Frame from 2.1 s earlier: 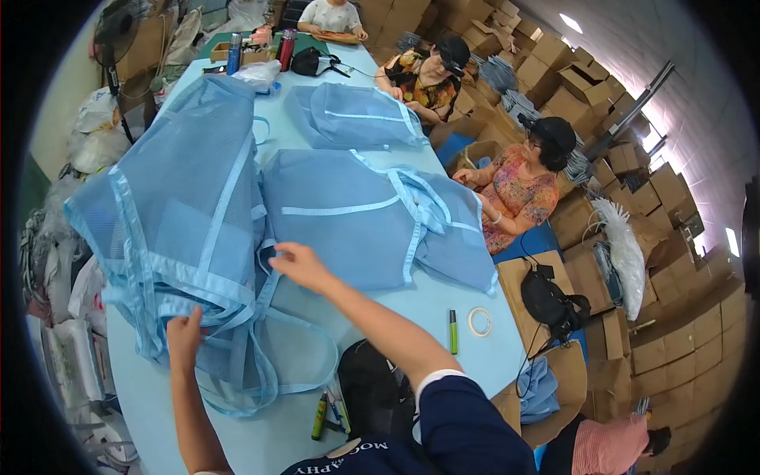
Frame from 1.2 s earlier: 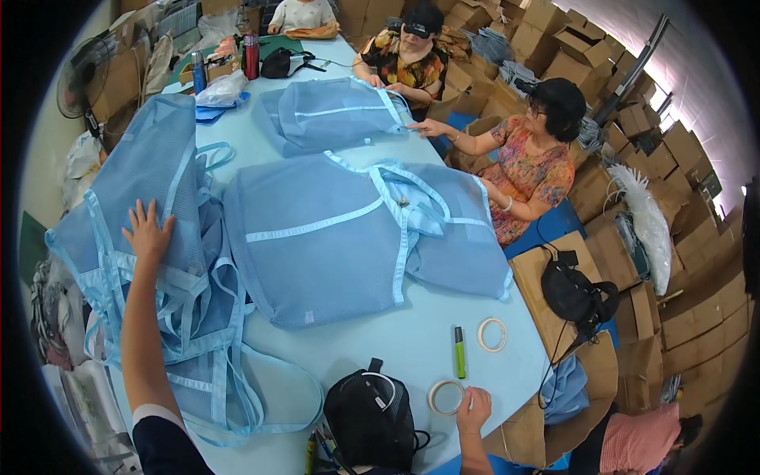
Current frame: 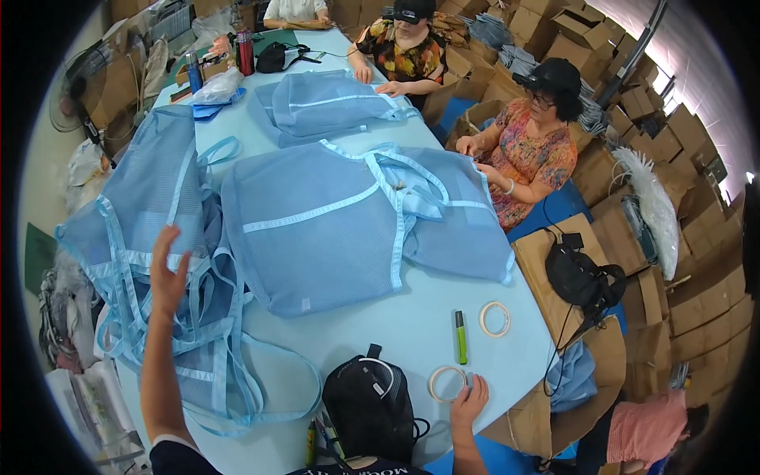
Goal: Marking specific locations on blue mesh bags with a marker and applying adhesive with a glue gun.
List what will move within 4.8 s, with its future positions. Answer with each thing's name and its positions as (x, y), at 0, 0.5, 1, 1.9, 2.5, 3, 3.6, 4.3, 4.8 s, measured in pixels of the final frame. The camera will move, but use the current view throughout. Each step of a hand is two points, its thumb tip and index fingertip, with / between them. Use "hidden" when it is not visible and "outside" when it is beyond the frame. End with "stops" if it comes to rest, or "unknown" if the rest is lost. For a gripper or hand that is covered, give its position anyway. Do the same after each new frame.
green marker pen: (311, 443) (311, 443) (311, 443) (322, 443) (382, 440) (462, 408) (392, 427) (388, 438) (413, 411)
dark marker cap: hidden hidden hidden hidden hidden (281, 418) (330, 432) (341, 455) (366, 434)
left hand: (185, 257)/(179, 231) (275, 385)/(277, 371) (299, 443)/(293, 433) (320, 446)/(317, 440) (323, 430)/(333, 428) (294, 429)/(283, 425) (339, 438)/(331, 423) (359, 459)/(354, 446) (386, 441)/(379, 429)

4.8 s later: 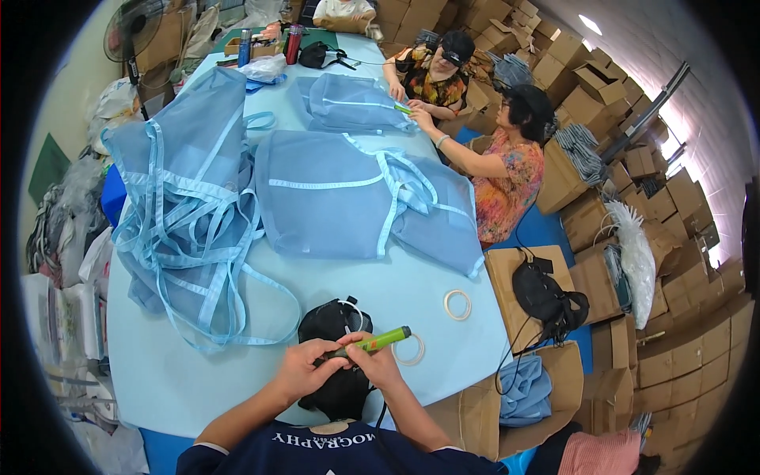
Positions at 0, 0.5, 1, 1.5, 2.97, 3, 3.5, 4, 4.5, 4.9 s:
green marker pen: (374, 342) (421, 310) (409, 297) (412, 301) (412, 300) (412, 301) (414, 292) (387, 282) stops
dark marker cap: (331, 354) (370, 327) (392, 310) (391, 312) (391, 312) (391, 313) (393, 306) (391, 308) stops
left hand: (347, 361)/(344, 349) (301, 330)/(295, 310) (237, 321)/(234, 302) (216, 282)/(215, 277) unknown
right hand: (348, 345)/(342, 341) (407, 304)/(412, 306) (395, 300)/(402, 303) (396, 300)/(401, 303) (397, 300)/(401, 304) (397, 300)/(401, 304) (399, 292)/(405, 297) (373, 294)/(389, 298) (377, 291)/(392, 299) (378, 289)/(394, 300)

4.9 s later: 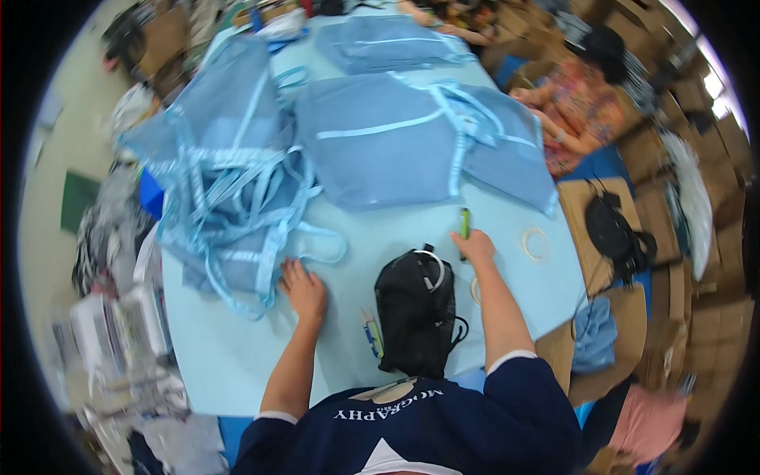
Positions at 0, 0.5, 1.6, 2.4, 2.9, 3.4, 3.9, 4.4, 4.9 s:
green marker pen: (464, 228) (469, 234) (492, 337) (525, 298) (538, 348) (415, 333) (392, 332) (436, 296) (382, 308)
dark marker cap: (463, 255) (464, 260) (478, 366) (505, 316) (528, 369) (419, 363) (426, 344) (433, 325) (370, 334)
black mesh pouch: (416, 313) (416, 313) (416, 313) (485, 297) (496, 294) stops
blue and green thread snips: (372, 335) (372, 335) (372, 335) (372, 335) (372, 335) (372, 335) (381, 316) (404, 312) (429, 307)
left hand: (311, 275)/(295, 261) (317, 278)/(301, 262) (355, 335)/(349, 314) (478, 330)/(467, 304) (365, 384)/(367, 379) (318, 443)/(316, 447) (328, 415)/(326, 415) (300, 394)/(297, 393) (285, 356)/(283, 353)
right hand: (452, 233)/(470, 243) (456, 236)/(475, 245) (480, 341)/(478, 345) (512, 295)/(513, 302) (535, 348)/(527, 354) (407, 346)/(410, 348) (383, 347)/(403, 346) (427, 305)/(441, 310) (368, 316)/(374, 316)

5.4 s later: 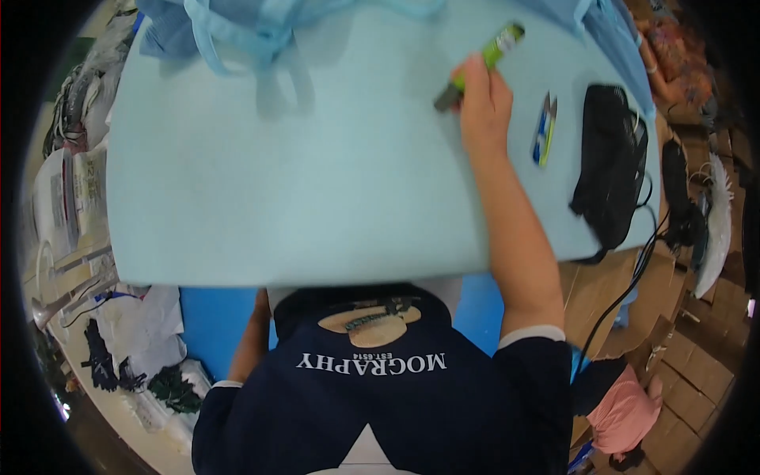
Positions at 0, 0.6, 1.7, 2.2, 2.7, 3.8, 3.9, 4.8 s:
green marker pen: (487, 59) (480, 86) (477, 80) (438, 80) (497, 84) (575, 113) (585, 121) (546, 110)
dark marker cap: (446, 99) (445, 108) (434, 114) (381, 128) (308, 194) (464, 128) (500, 131) (512, 132)
left hand: (259, 280)/(258, 275) (322, 221)/(324, 198) (373, 212)/(380, 180) (416, 133)/(413, 128) (325, 202)/(320, 190) (461, 139)/(478, 120) (493, 142)/(511, 123) unknown
right hand: (472, 58)/(455, 81) (467, 78)/(458, 90) (456, 82)/(452, 94) (416, 87)/(404, 96) (489, 71)/(471, 76) (570, 100)/(561, 83) (579, 107)/(571, 92) (528, 93)/(542, 68)

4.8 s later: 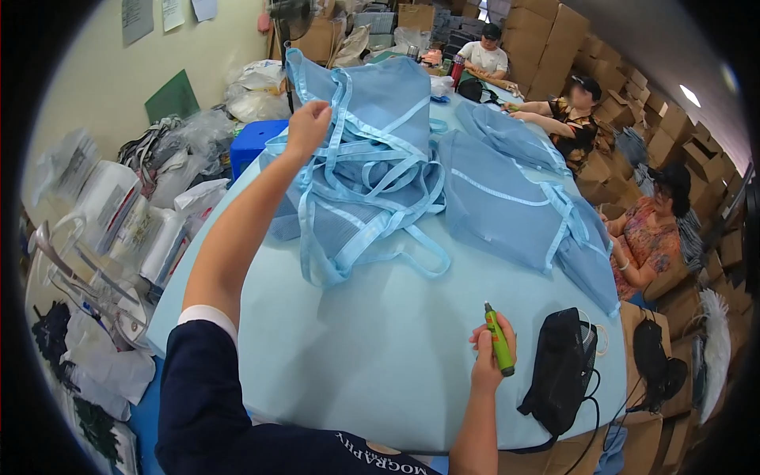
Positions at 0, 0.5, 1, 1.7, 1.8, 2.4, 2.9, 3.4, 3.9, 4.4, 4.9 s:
green marker pen: (499, 341) (509, 339) (518, 337) (617, 375) (630, 363) (577, 341) (485, 259) (490, 265) (416, 393) (402, 416) (401, 415)
blue mesh bag: (366, 104) (368, 101) (407, 117) (431, 366) (445, 363) (428, 357) (370, 283) (366, 290) (348, 310) stops
left hand: (331, 109)/(329, 104) (352, 117)/(341, 115) (370, 23)/(382, 24) (370, 456)/(384, 447) (390, 466)/(408, 460) (371, 358)/(371, 329) (299, 261)/(278, 234) (304, 285)/(305, 278) (298, 419)/(298, 412) (345, 427)/(354, 417) (346, 430)/(356, 415)
right hand: (487, 331)/(500, 313) (501, 330)/(512, 316) (508, 324)/(519, 312) (629, 368)/(634, 349) (646, 366)/(640, 340) (552, 337)/(580, 317) (469, 252)/(487, 239) (473, 257)/(494, 243) (404, 392)/(411, 375) (377, 407)/(384, 399) (377, 405)/(383, 400)

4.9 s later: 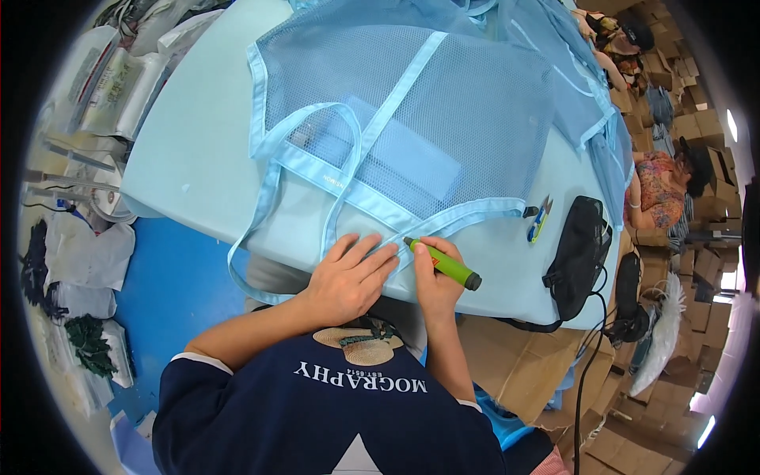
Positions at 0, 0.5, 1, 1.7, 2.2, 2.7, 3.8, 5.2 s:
green marker pen: (443, 262) (439, 265) (437, 266) (440, 266) (439, 267) (439, 272) (431, 275) (440, 278)

